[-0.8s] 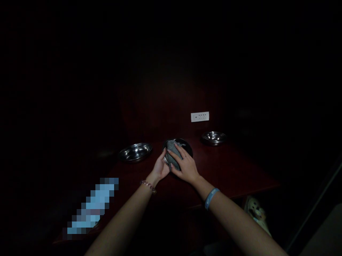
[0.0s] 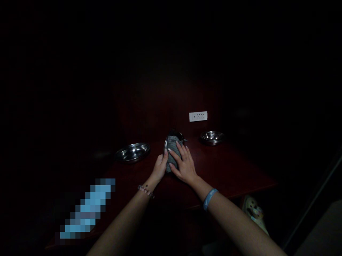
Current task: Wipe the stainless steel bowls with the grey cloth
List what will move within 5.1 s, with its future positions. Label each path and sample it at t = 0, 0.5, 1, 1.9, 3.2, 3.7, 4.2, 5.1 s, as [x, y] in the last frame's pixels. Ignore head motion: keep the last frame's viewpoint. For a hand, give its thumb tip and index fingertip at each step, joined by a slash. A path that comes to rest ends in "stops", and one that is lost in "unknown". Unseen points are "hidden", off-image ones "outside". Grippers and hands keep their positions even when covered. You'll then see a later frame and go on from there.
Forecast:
stainless steel bowl: [175, 148] [175, 150] [177, 154] [162, 148] [172, 152] stops
grey cloth: [172, 151] [182, 147] [190, 150] [178, 158] [178, 151] [190, 148] [187, 149] [187, 149]
left hand: [168, 151]/[173, 151] [167, 152]/[170, 155] [165, 151]/[169, 151] [151, 147]/[158, 142] [161, 148]/[167, 144] stops
right hand: [170, 165]/[168, 151] [181, 154]/[183, 140] [194, 148]/[193, 140] [181, 154]/[179, 150] [175, 160]/[177, 145] [191, 154]/[190, 143] [188, 156]/[184, 144] [188, 155]/[184, 145]

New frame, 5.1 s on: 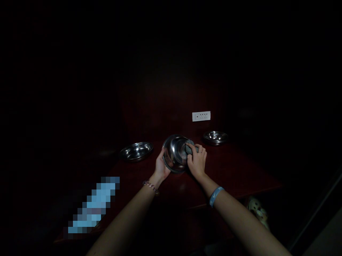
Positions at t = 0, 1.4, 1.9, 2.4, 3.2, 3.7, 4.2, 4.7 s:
grey cloth: [190, 149] [189, 148] [190, 149] [189, 148] [187, 148] [172, 153] [172, 154] [189, 144]
right hand: [191, 155]/[187, 145] [191, 155]/[187, 144] [190, 155]/[186, 145] [190, 155]/[186, 145] [189, 156]/[188, 144] [178, 166]/[170, 154] [176, 165]/[169, 153] [190, 152]/[189, 140]

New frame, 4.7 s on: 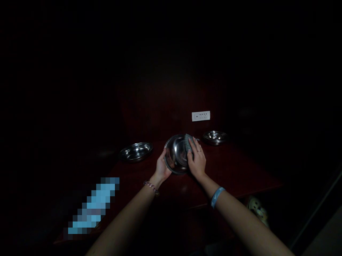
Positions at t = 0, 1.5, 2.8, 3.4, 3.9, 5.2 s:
stainless steel bowl: [180, 154] [177, 149] [186, 151] [186, 153] [184, 148] [180, 148]
grey cloth: [189, 144] [171, 150] [200, 146] [191, 143] [174, 149] hidden
left hand: [167, 149]/[174, 146] [163, 149]/[170, 144] [175, 152]/[185, 151] [180, 154]/[184, 149] [171, 151]/[175, 145] [164, 147]/[172, 143]
right hand: [190, 151]/[189, 140] [175, 165]/[170, 151] [202, 149]/[203, 139] [194, 150]/[193, 136] [176, 165]/[171, 151] unknown

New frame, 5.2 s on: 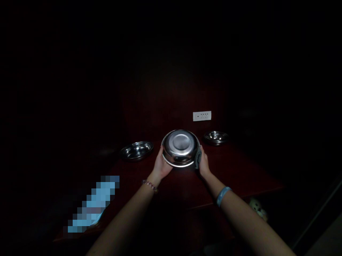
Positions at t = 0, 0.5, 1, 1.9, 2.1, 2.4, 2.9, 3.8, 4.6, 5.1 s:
stainless steel bowl: [181, 148] [187, 147] [187, 133] [172, 150] [172, 148] [177, 145] [178, 146] [183, 149] stops
grey cloth: hidden [203, 154] [195, 144] [178, 164] [178, 163] [181, 160] [177, 163] [191, 150] stops
left hand: [165, 146]/[173, 142] [167, 147]/[177, 146] [158, 146]/[175, 143] [159, 146]/[171, 143] [160, 148]/[168, 144] [158, 145]/[169, 140] [161, 146]/[167, 142] [168, 147]/[174, 144] stops

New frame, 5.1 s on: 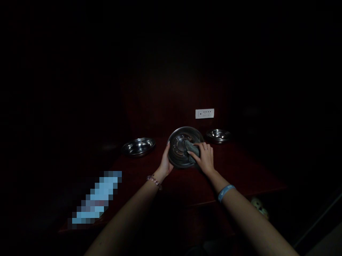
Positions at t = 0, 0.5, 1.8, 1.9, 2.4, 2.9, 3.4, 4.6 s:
right hand: [191, 151]/[194, 146] [190, 153]/[194, 143] [190, 153]/[189, 150] [190, 153]/[189, 150] [190, 154]/[190, 152] [189, 154]/[189, 152] stops

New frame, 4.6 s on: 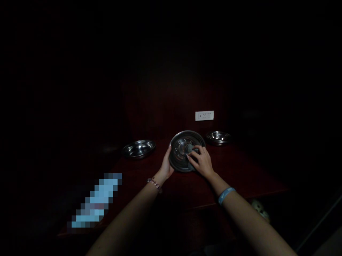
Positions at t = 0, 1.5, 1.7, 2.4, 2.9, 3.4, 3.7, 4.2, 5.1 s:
stainless steel bowl: [187, 151] [183, 149] [183, 149] [181, 147] [187, 149] [188, 149] [180, 146] [187, 148] [179, 145]
grey cloth: [190, 151] [187, 151] [187, 151] [181, 163] [190, 149] [178, 155] [179, 157] [193, 146] [184, 153]
left hand: [171, 146]/[179, 145] [167, 145]/[176, 143] [168, 145]/[176, 144] [165, 145]/[173, 143] [171, 145]/[181, 143] [170, 146]/[178, 143] [163, 145]/[171, 141] [169, 144]/[179, 143] [163, 145]/[170, 141]
right hand: [189, 157]/[188, 156] [187, 160]/[184, 152] [188, 160]/[184, 153] [179, 176]/[175, 160] [186, 156]/[189, 142] [180, 162]/[174, 151] [180, 166]/[175, 160] [187, 156]/[188, 144] [182, 163]/[179, 156]

